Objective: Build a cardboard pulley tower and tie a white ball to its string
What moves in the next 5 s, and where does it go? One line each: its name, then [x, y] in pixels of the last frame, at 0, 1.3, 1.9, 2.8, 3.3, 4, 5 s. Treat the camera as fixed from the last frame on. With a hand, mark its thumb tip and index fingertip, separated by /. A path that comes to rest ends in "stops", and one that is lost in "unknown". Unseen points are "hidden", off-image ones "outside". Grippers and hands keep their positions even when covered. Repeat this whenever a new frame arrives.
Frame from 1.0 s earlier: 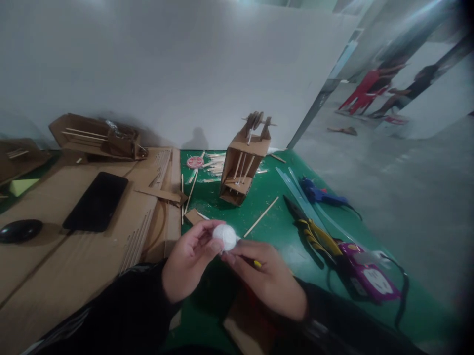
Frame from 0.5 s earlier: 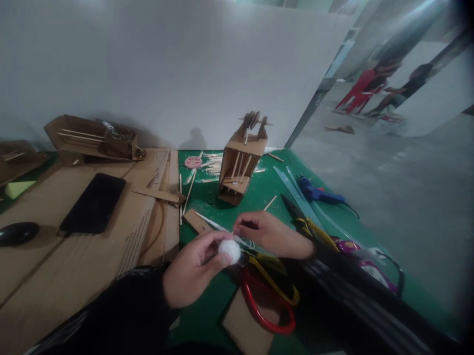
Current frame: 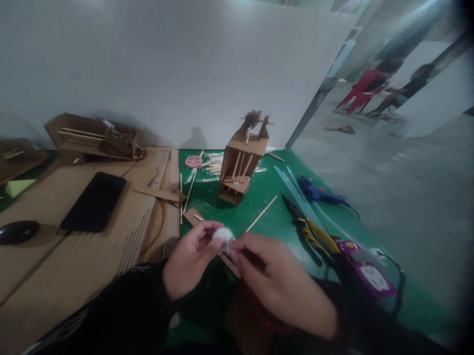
white ball: [223, 240] [223, 239] [231, 255] [224, 239] [226, 245] [223, 239] [229, 246]
thin white string: [229, 246] [225, 250] [230, 236] [219, 253] [232, 234] [215, 256] [237, 230]
left hand: [225, 237]/[224, 228] [221, 234]/[218, 228] [230, 247]/[228, 238] [220, 234]/[222, 224] [230, 245]/[225, 235] [223, 237]/[222, 227] [232, 258]/[228, 239]
right hand: [233, 251]/[233, 265] [229, 257]/[228, 271] [234, 229]/[234, 237] [223, 256]/[226, 272] [232, 225]/[233, 235] [216, 264]/[221, 280] [241, 223]/[241, 234]

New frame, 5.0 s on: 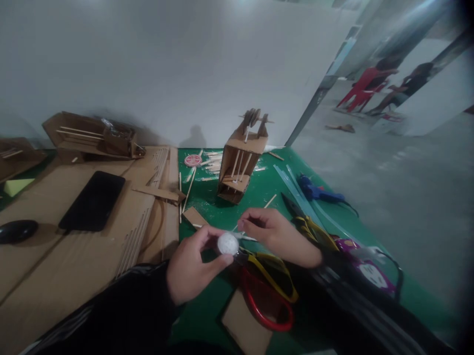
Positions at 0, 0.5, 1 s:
thin white string: [236, 229] [224, 240] [234, 244]
right hand: [239, 221]/[240, 232] [228, 246]/[226, 258] [239, 244]/[238, 256]

